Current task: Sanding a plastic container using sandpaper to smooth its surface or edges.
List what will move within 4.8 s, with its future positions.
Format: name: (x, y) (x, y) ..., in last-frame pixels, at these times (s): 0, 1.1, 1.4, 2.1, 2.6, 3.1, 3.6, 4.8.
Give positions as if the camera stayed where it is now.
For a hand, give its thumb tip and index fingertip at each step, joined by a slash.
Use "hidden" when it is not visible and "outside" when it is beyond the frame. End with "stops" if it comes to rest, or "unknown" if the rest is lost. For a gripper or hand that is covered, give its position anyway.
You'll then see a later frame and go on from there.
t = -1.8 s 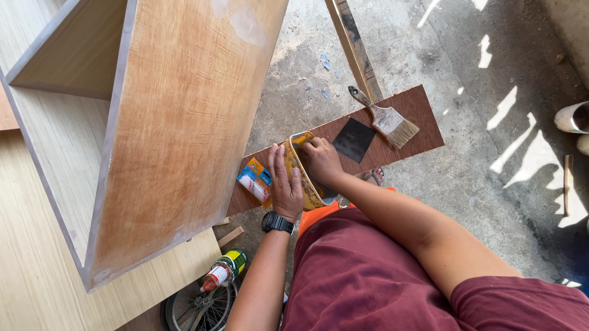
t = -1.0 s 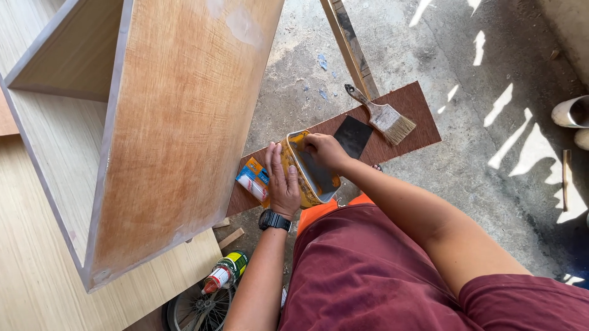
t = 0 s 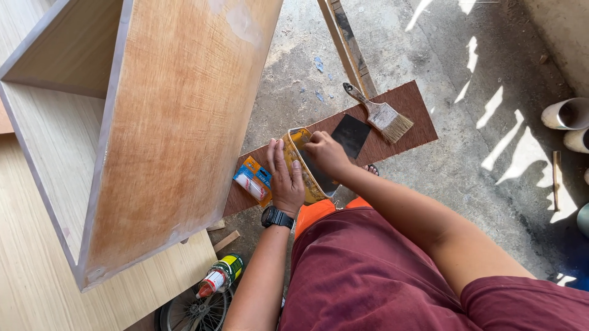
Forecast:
right hand: (307, 151)/(307, 151) (302, 154)/(307, 153) (307, 152)/(301, 148) (305, 155)/(307, 154) (304, 154)/(304, 153) (309, 161)/(311, 163) (309, 133)/(310, 131) (341, 101)/(335, 107)

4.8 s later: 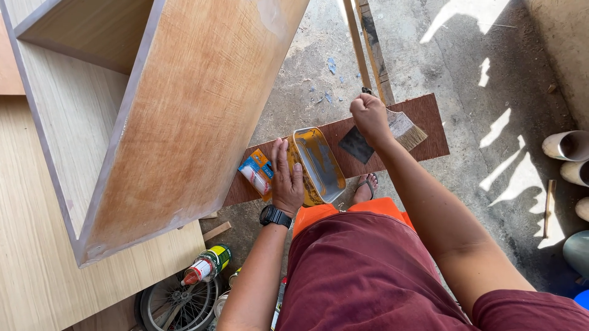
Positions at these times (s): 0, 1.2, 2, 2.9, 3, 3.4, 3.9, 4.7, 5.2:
yellow plastic container: (316, 165) (312, 166) (311, 166) (314, 167) (314, 166) (316, 167) (306, 172) (324, 155) (319, 155)
left hand: (295, 163)/(286, 140) (301, 164)/(288, 141) (296, 165)/(283, 143) (306, 161)/(294, 139) (305, 161)/(293, 138) (311, 165)/(294, 135) (293, 161)/(304, 131) (320, 149)/(342, 127) (320, 141)/(332, 122)
right hand: (357, 106)/(350, 111) (319, 170)/(311, 163) (323, 161)/(318, 155) (314, 165)/(315, 162) (316, 163)/(318, 161) (320, 156)/(324, 160) (331, 146)/(331, 144) (312, 169)/(313, 169) (307, 161)/(308, 154)

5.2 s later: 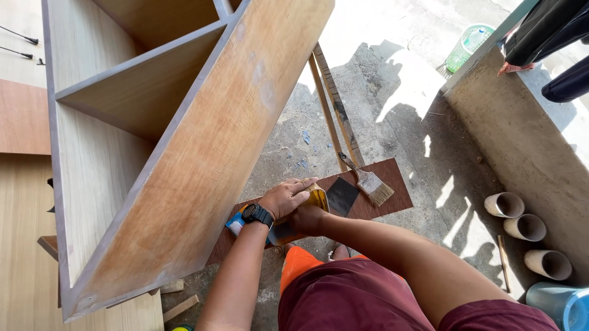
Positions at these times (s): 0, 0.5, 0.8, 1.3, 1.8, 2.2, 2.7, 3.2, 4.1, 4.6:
yellow plastic container: (306, 207) (304, 207) (303, 206) (299, 211) (293, 217) (292, 205) (297, 206) (299, 204) (303, 202) (304, 203)
left hand: (307, 194)/(316, 179) (307, 191)/(317, 177) (306, 190)/(316, 176) (305, 192)/(314, 176) (293, 186)/(298, 175) (278, 187)/(268, 174) (289, 190)/(272, 177) (305, 189)/(282, 177) stops
right hand: (292, 216)/(293, 210) (291, 218)/(291, 220) (292, 214)/(292, 208) (296, 214)/(295, 211) (311, 210)/(315, 205) (327, 152)/(324, 142) (311, 201)/(307, 200) (304, 211)/(307, 210) (302, 213)/(305, 212) (307, 216)/(311, 217)

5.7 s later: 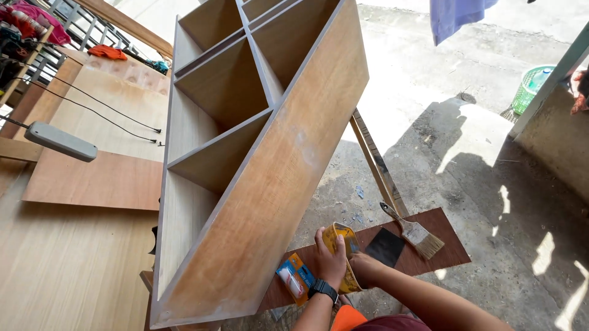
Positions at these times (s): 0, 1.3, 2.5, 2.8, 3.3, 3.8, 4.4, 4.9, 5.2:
black square sheet: (385, 248) (385, 248) (356, 248) (356, 247) (355, 249) (356, 262) (362, 276) (359, 263) (358, 272)
right hand: (351, 282)/(347, 276) (369, 250)/(368, 247) (352, 247)/(358, 234) (351, 250)/(355, 236) (350, 252)/(356, 237) (350, 261)/(351, 246) (352, 277)/(353, 260) (351, 263)/(355, 246) (350, 270)/(351, 254)

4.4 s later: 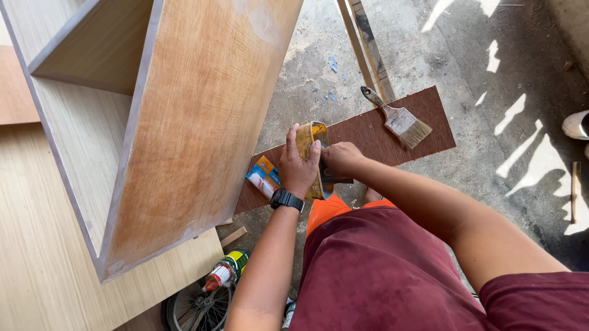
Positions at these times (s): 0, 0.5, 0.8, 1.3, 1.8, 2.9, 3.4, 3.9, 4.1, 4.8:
black square sheet: (336, 175) (333, 163) (332, 171) (333, 172) (366, 132) stops
left hand: (318, 142)/(295, 123) (315, 144)/(295, 124) (314, 144)/(294, 125) (310, 144)/(291, 125) (285, 141)/(264, 129) (300, 145)/(283, 125) (316, 146)/(311, 121) (310, 144)/(307, 122) (311, 143)/(306, 121) (303, 143)/(298, 123)
right hand: (325, 174)/(326, 156) (324, 160)/(329, 142) (323, 167)/(324, 150) (322, 171)/(326, 151) (342, 148)/(339, 141) (324, 165)/(319, 167) (315, 177)/(317, 179) (312, 182)/(316, 184) (314, 178)/(320, 178) (325, 152)/(329, 148)

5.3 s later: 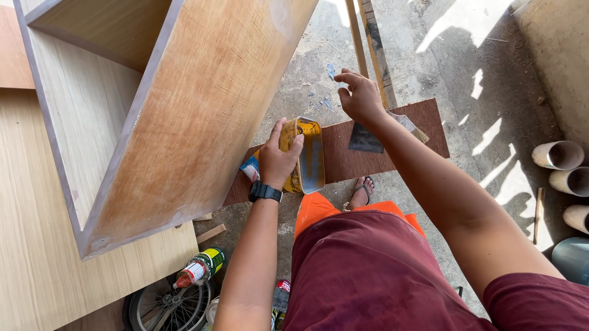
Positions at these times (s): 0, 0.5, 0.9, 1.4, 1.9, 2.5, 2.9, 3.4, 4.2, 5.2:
black square sheet: (366, 137) (360, 135) (353, 132) (316, 156) (316, 163) (316, 170) (322, 178) (317, 162) (320, 141) (317, 144)
left hand: (300, 137)/(284, 119) (310, 137)/(289, 118) (313, 140)/(293, 117) (312, 139)/(294, 116) (312, 141)/(295, 118) (313, 142)/(294, 119) (311, 140)/(292, 118) stops
right hand: (341, 90)/(335, 78) (359, 152)/(356, 119) (353, 138)/(354, 120) (313, 149)/(315, 135) (309, 153)/(311, 142) (313, 172)/(316, 154) (312, 173)/(323, 159) (312, 169)/(319, 153) (314, 140)/(327, 130) (311, 146)/(323, 132)

